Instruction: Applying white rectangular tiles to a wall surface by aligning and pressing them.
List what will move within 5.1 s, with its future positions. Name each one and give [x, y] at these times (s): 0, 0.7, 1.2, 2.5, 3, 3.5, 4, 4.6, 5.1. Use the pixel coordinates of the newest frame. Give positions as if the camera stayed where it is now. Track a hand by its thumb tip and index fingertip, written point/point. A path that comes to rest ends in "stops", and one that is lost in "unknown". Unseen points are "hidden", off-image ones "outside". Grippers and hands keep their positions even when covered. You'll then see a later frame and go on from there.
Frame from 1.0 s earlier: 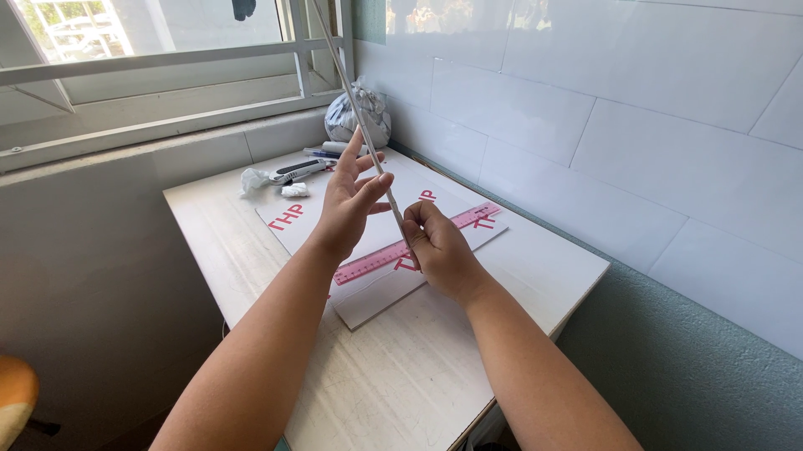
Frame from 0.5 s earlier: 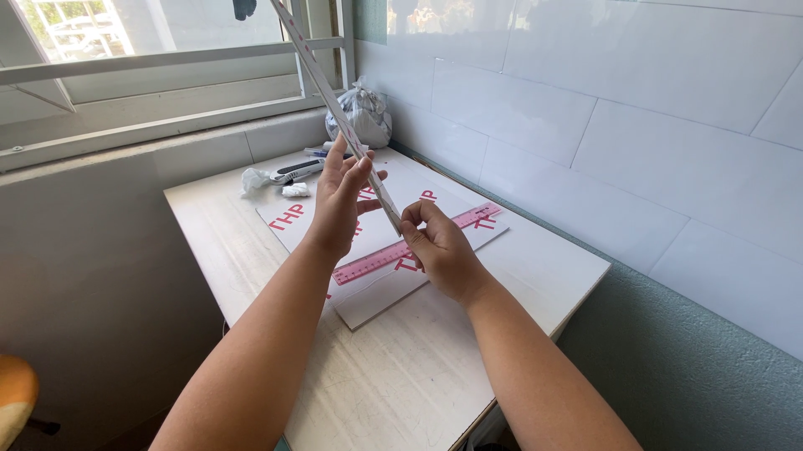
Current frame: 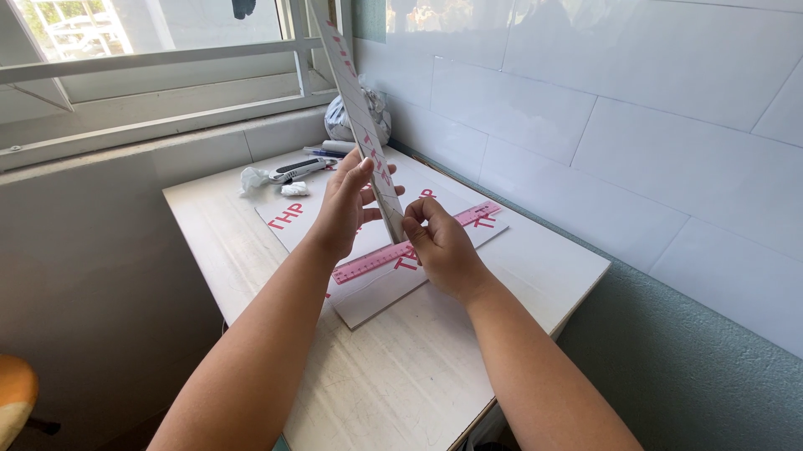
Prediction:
white rectangular tile: [360, 125] [384, 158] [349, 138] [369, 217] [362, 163] [333, 141] [288, 145] [253, 160] [232, 177]
tile backing paper: hidden [399, 215] [383, 197] [434, 204] [434, 194] [409, 193] [397, 192] [414, 191] [434, 190]
left hand: [367, 154]/[368, 140] [352, 154]/[396, 162] [326, 148]/[370, 148] [349, 195]/[394, 200] [404, 225]/[410, 161] [390, 192]/[384, 130] [291, 152]/[316, 120] [231, 155]/[274, 136] [192, 175]/[246, 155]
right hand: [407, 217]/[403, 225] [429, 200]/[427, 208] [391, 227]/[399, 220] [490, 198]/[488, 202] [484, 208]/[481, 211] [454, 213]/[455, 216] [465, 211]/[460, 214] [500, 207]/[494, 207] [543, 216]/[537, 216]

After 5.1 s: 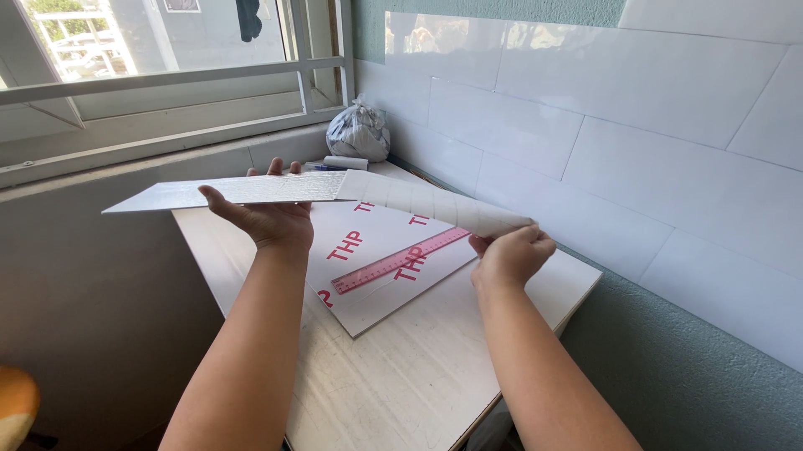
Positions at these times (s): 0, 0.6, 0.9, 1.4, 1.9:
white rectangular tile: [238, 190] [241, 203] [285, 181] [311, 175] [454, 232]
tile backing paper: [433, 203] [472, 205] [417, 221] [399, 228] hidden
left hand: [201, 189]/[251, 169] [203, 199]/[250, 187] [246, 180]/[297, 161] [320, 178]/[325, 152] [452, 231]/[411, 166]
right hand: [537, 228]/[532, 228] [540, 225]/[538, 222] [450, 223]/[453, 221] [480, 201]/[457, 202] [545, 211]/[497, 212]

